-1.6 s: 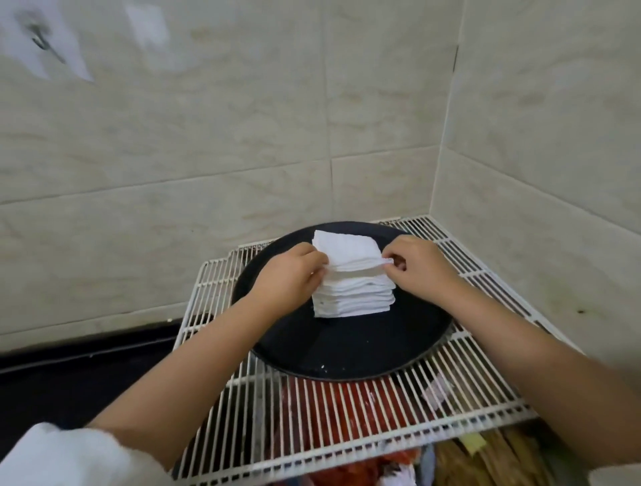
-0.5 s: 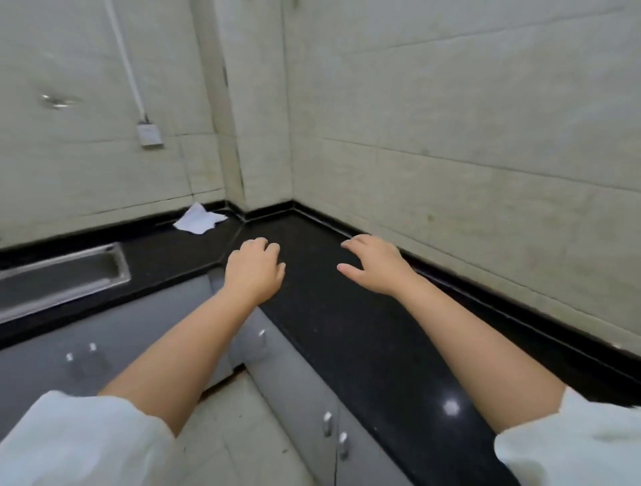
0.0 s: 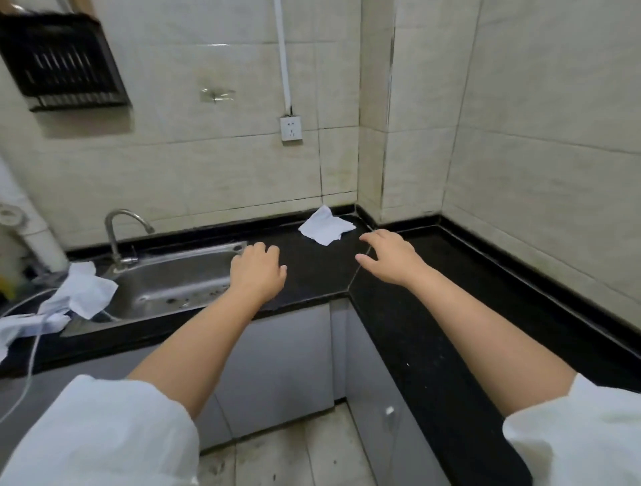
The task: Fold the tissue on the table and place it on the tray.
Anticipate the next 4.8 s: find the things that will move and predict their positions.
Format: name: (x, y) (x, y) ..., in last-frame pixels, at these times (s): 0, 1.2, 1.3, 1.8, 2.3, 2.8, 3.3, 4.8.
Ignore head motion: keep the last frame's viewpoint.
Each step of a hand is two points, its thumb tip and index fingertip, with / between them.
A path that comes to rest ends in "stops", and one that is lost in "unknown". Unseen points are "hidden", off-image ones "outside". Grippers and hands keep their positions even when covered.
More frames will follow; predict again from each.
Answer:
white tissue: (333, 229) (331, 230) (331, 230) (331, 230) (390, 248) (490, 313) (463, 367) (502, 330)
left hand: (284, 262)/(272, 249) (296, 238)/(296, 238) (302, 239)/(301, 237) (319, 231)/(322, 231) (373, 212)/(378, 224) (452, 284)/(458, 290) (447, 319)/(447, 325) (467, 295)/(455, 302)
right hand: (357, 255)/(361, 237) (322, 239)/(325, 243) (324, 239)/(325, 244) (340, 222)/(340, 224) (423, 236)/(422, 237) (520, 351)/(515, 348) (517, 398)/(508, 398) (535, 371)/(532, 372)

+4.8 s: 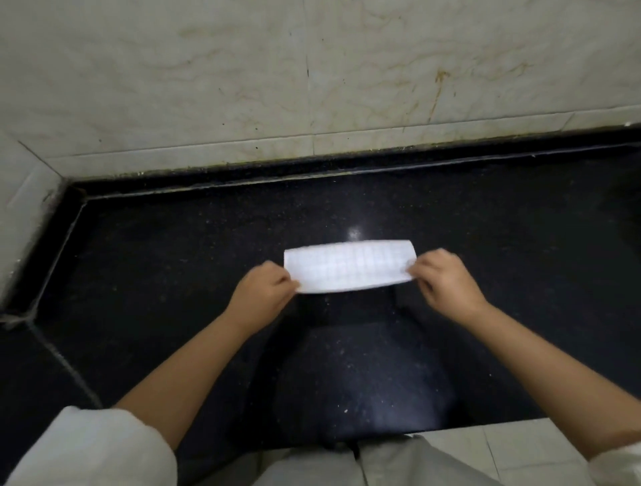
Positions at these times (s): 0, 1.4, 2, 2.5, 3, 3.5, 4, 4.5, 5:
white tissue: (350, 267) (315, 311) (318, 312) (318, 313) (359, 312) outside outside outside outside
left hand: (299, 279)/(287, 292) (258, 350)/(257, 351) (292, 287)/(291, 295) (296, 299)/(301, 297) (340, 319)/(341, 317) outside outside outside outside
right hand: (424, 279)/(414, 279) (324, 338)/(325, 322) (342, 341)/(338, 345) (350, 355)/(338, 339) (383, 323)/(374, 327) outside outside outside outside

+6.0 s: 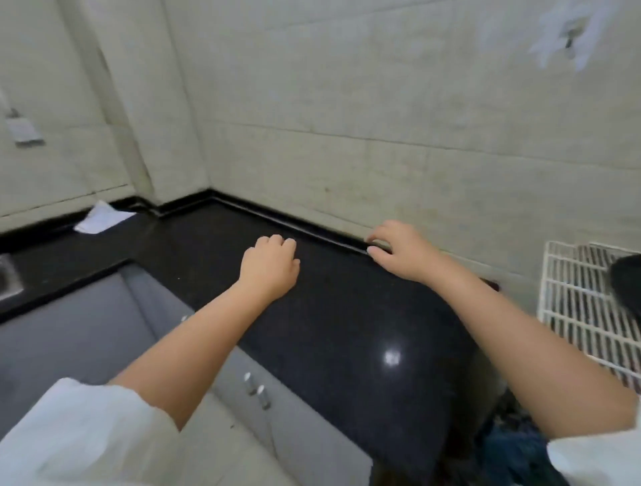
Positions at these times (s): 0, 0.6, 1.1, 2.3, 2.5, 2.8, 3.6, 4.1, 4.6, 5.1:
white tissue: (102, 217) (102, 217) (102, 217) (98, 223) (99, 222) (135, 223) (202, 261) (220, 271) (220, 263) (220, 259)
left hand: (297, 255)/(288, 244) (11, 252)/(0, 247) outside (75, 229)/(78, 227) (75, 219)/(78, 223) (99, 207)/(101, 213) (171, 253)/(171, 257) (207, 243)/(209, 246) (209, 236)/(211, 238) (188, 253)/(193, 253)
right hand: (369, 247)/(365, 241) (86, 226)/(88, 211) (44, 199)/(47, 190) (87, 218)/(86, 221) (103, 209)/(100, 209) (143, 204)/(138, 205) (205, 266)/(198, 264) (240, 256)/(242, 259) (239, 250)/(240, 253) (219, 268)/(223, 268)

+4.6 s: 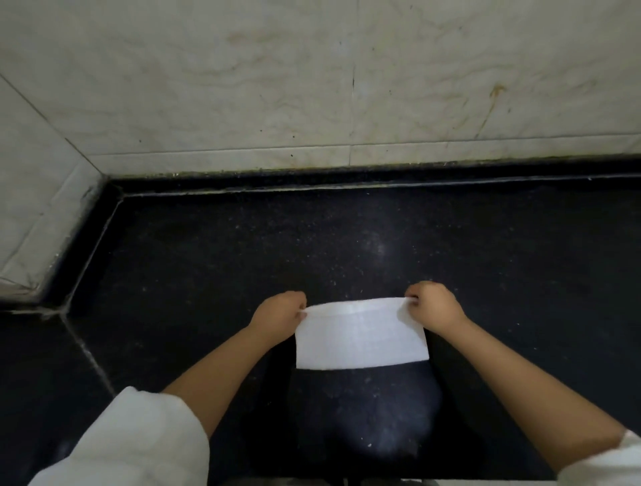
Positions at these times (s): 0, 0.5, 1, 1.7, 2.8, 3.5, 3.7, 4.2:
white tissue: (361, 334) (349, 330) (348, 329) (346, 330) (312, 331) outside outside outside
left hand: (304, 305)/(302, 303) (303, 370)/(294, 354) (307, 335)/(292, 302) (305, 334)/(292, 302) (313, 408)/(303, 378) outside outside outside
right hand: (417, 300)/(408, 300) (420, 360)/(407, 348) (408, 346)/(411, 343) (399, 334)/(406, 337) (350, 374)/(346, 380) outside outside outside

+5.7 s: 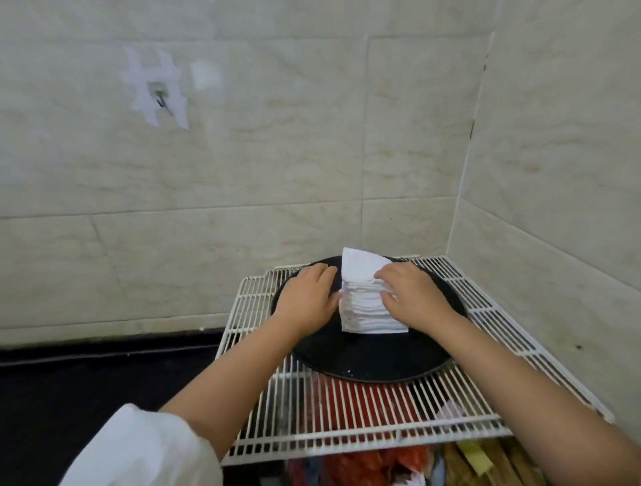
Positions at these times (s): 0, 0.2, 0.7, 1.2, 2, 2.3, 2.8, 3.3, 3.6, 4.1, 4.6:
white tissue: (364, 267) (352, 277) hidden hidden hidden hidden hidden hidden hidden hidden hidden
left hand: (339, 287)/(333, 261) (206, 310)/(204, 294) unknown
right hand: (381, 289)/(371, 270) (271, 297)/(264, 277) unknown

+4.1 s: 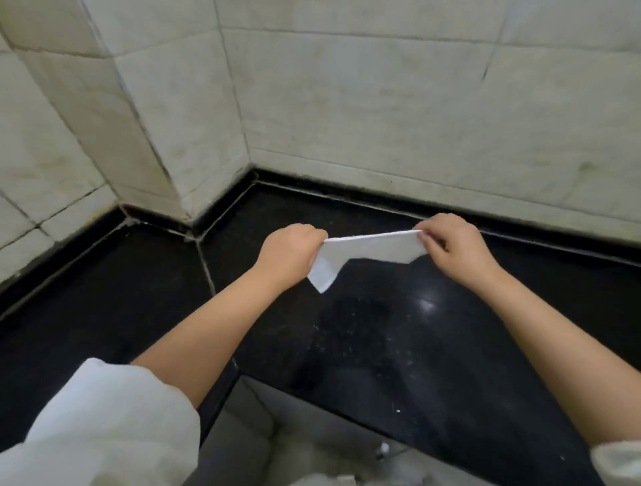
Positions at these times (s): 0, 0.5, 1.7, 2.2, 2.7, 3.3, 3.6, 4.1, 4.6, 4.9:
white tissue: (363, 251) (371, 357) (396, 290) (392, 332) (387, 330) (356, 315) (356, 317) (385, 323) outside hidden
left hand: (307, 262)/(311, 258) (323, 359)/(315, 366) (342, 288)/(333, 296) (355, 315)/(357, 293) (354, 322)/(353, 295) (285, 312)/(283, 296) (338, 341)/(339, 339) (359, 338)/(354, 346) outside unknown
right hand: (417, 232)/(414, 239) (422, 390)/(420, 402) (458, 337)/(457, 338) (439, 359)/(456, 368) (440, 362)/(439, 360) (327, 326)/(335, 318) (383, 370)/(376, 359) (403, 342)/(400, 341) outside unknown

